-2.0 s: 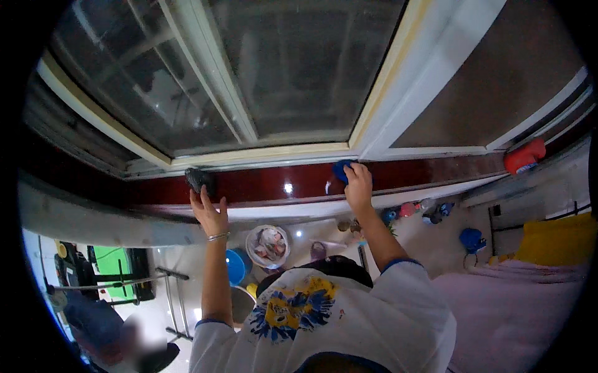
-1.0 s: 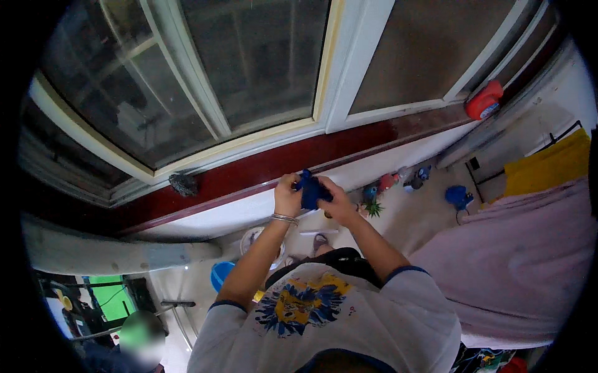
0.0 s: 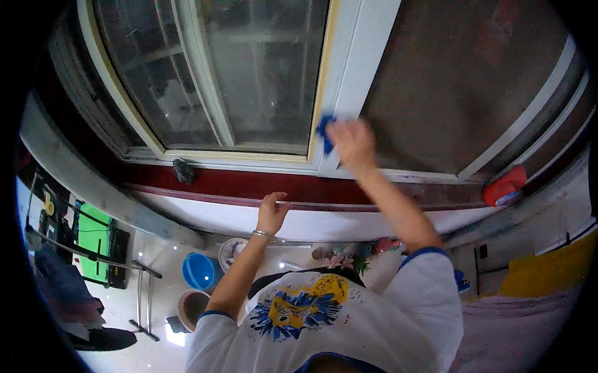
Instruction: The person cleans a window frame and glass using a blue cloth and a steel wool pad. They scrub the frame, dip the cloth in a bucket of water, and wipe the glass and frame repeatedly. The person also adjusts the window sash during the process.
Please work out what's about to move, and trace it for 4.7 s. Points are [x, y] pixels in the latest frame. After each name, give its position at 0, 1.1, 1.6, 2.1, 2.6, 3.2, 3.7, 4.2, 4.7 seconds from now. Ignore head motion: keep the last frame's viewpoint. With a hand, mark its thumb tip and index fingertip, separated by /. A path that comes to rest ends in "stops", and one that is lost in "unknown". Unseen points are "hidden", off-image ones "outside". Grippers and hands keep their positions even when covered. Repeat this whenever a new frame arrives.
blue cloth: [326, 133] [322, 180] [344, 195] [339, 196] [343, 178] [388, 180] [406, 180] [416, 179] [343, 176]
left hand: [286, 204]/[282, 196] [282, 203]/[280, 194] [279, 217]/[276, 207] [281, 218]/[280, 208] [287, 210]/[288, 202] [294, 197]/[295, 187] [329, 163]/[311, 140] [299, 149]/[278, 139] [167, 152]/[156, 139]
right hand: [334, 135]/[330, 126] [325, 183]/[321, 175] [347, 195]/[348, 190] [342, 196]/[342, 190] [349, 179]/[346, 171] [392, 186]/[392, 173] [410, 187]/[411, 175] [420, 185]/[423, 172] [350, 180]/[348, 165]

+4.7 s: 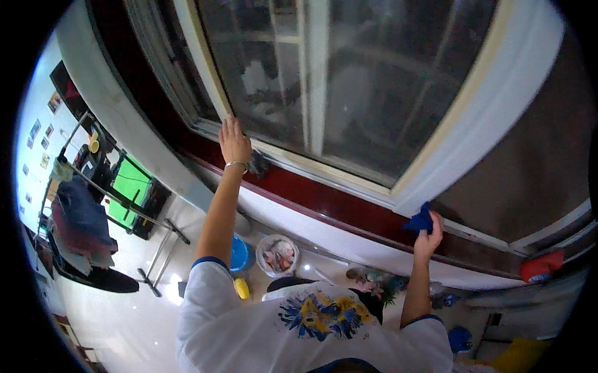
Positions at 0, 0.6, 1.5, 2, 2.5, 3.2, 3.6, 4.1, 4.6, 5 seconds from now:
blue cloth: [420, 220] [386, 216] [380, 206] [296, 182] [294, 188] [255, 172] [225, 154] [179, 17] [217, 75] [238, 121]
gray steel wool pad: [258, 164] [258, 164] [258, 164] [258, 164] [259, 162] [218, 156] [211, 155] stops
white-framed sliding window screen: [523, 159] [523, 159] [529, 140] [437, 113] [423, 102] [361, 75] [320, 68] [266, 40] stops
left hand: [247, 137]/[238, 120] [234, 131]/[232, 111] [321, 190]/[324, 169] [318, 133]/[298, 118] [267, 173]/[264, 156] [229, 164]/[220, 151] [221, 147]/[208, 128] [225, 128]/[210, 108] [213, 150]/[200, 132] [218, 160]/[207, 141]
right hand: [423, 226]/[428, 212] [391, 224]/[395, 208] [385, 207]/[384, 196] [309, 182]/[300, 170] [302, 188]/[295, 181] [263, 170]/[251, 164] [237, 152]/[227, 144] [186, 1]/outside [214, 84]/[214, 74] [234, 136]/[233, 126]

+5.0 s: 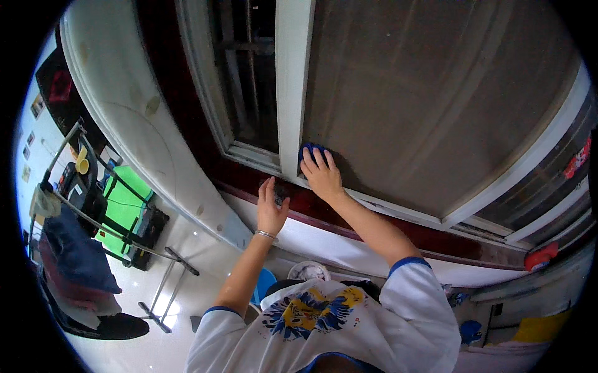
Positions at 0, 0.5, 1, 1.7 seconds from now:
blue cloth: [312, 155] [322, 171] [331, 88] [324, 82]
right hand: [307, 171]/[305, 160] [326, 187]/[319, 177] [342, 107]/[338, 100] [327, 95]/[324, 82]

